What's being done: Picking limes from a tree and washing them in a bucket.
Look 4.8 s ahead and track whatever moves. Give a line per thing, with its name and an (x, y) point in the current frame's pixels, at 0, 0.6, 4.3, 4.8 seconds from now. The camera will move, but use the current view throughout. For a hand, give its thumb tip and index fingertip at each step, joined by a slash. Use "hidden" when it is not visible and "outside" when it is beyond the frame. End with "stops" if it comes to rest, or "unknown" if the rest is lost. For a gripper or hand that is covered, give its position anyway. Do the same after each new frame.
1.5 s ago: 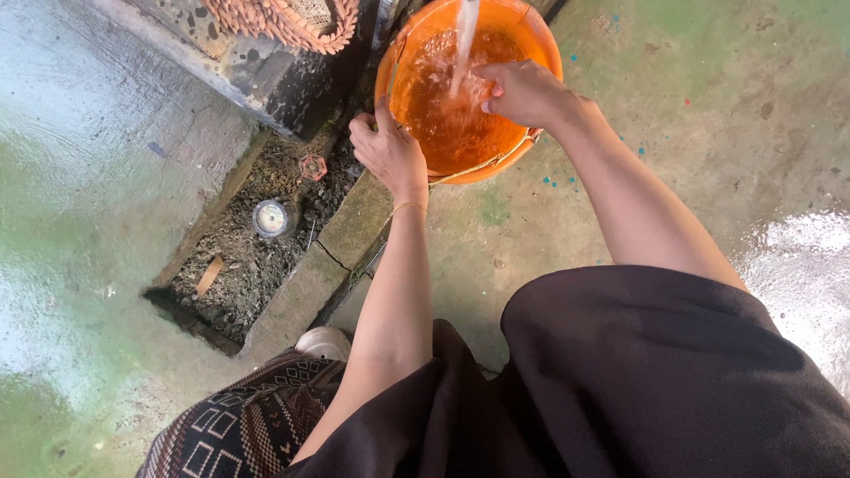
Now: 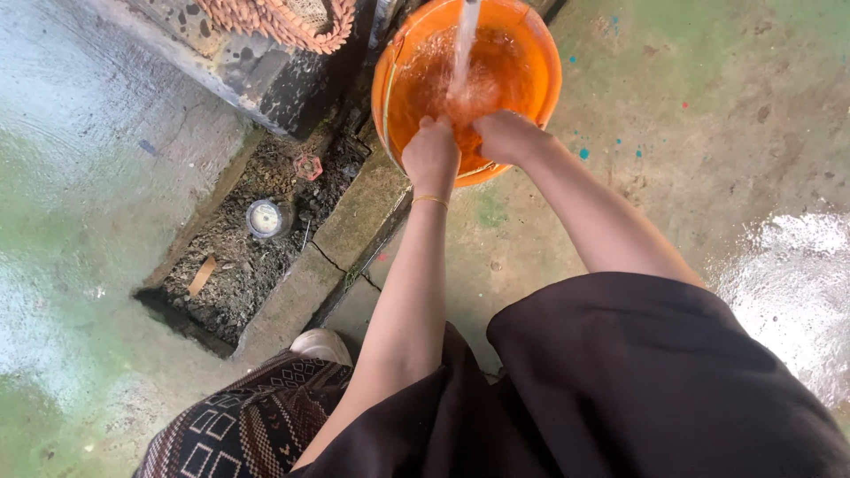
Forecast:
left hand: (440, 132)/(442, 129) (440, 130)/(438, 124) (396, 134)/(377, 125) (399, 129)/(380, 133)
right hand: (492, 146)/(479, 135) (489, 135)/(487, 115) outside/(478, 6) outside/(522, 17)

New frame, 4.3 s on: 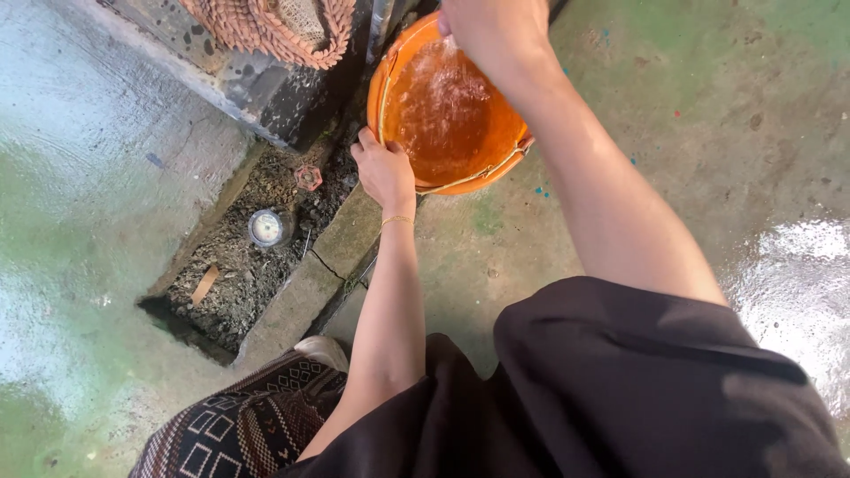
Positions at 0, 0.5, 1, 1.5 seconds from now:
orange plastic bucket: (454, 104) (458, 100) (457, 110) (460, 148)
left hand: (387, 140)/(369, 132) (390, 136)/(372, 139) (390, 123)/(371, 138) (387, 148)/(373, 157)
right hand: outside/(457, 17) outside/(499, 26) (521, 68)/(547, 68) (531, 122)/(546, 127)

